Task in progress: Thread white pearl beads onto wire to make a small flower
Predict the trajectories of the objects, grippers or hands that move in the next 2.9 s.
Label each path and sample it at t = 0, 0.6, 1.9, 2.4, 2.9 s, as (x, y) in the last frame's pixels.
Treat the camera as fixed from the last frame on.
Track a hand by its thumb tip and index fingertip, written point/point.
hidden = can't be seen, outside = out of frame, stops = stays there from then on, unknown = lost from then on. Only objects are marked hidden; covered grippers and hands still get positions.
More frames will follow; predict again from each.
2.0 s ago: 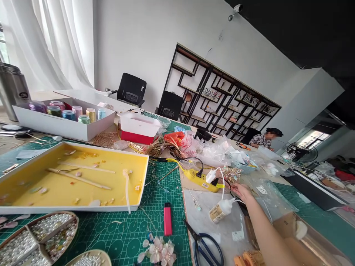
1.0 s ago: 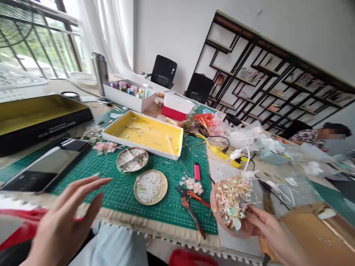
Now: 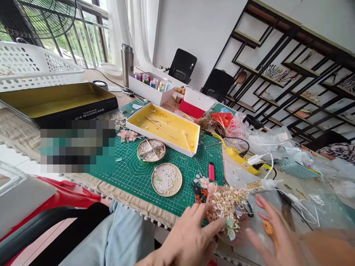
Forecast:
tangled bunch of gold wire ornaments: (229, 206) (227, 207) (274, 213) (272, 212) (252, 208)
left hand: (208, 242)/(225, 223) (211, 238)/(223, 229) (205, 231)/(220, 224) (205, 229)/(218, 224) (200, 227)/(214, 225)
right hand: (249, 223)/(256, 196) (233, 216)/(232, 204) (286, 216)/(280, 208) (282, 220)/(279, 214) (257, 213)/(262, 201)

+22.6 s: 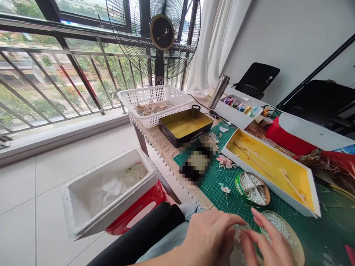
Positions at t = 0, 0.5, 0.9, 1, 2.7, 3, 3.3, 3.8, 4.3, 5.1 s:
small white flower: (225, 189) (225, 189) (225, 189) (225, 189) (225, 189) (225, 189) (225, 189) (225, 189) (226, 189) outside
small gold flower piece: hidden (242, 225) (241, 219) (240, 218) hidden hidden hidden hidden hidden hidden
left hand: (231, 229)/(246, 226) (231, 220)/(245, 221) (235, 213)/(241, 210) (236, 208)/(239, 209) (237, 188)/(227, 186) (249, 211)/(246, 204) unknown

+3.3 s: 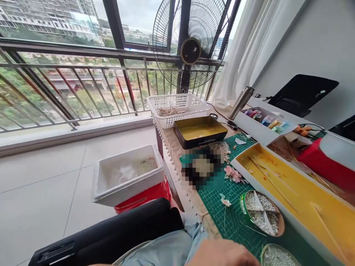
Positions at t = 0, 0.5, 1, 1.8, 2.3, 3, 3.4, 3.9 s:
small white flower: (226, 202) (226, 202) (225, 201) outside outside outside outside outside

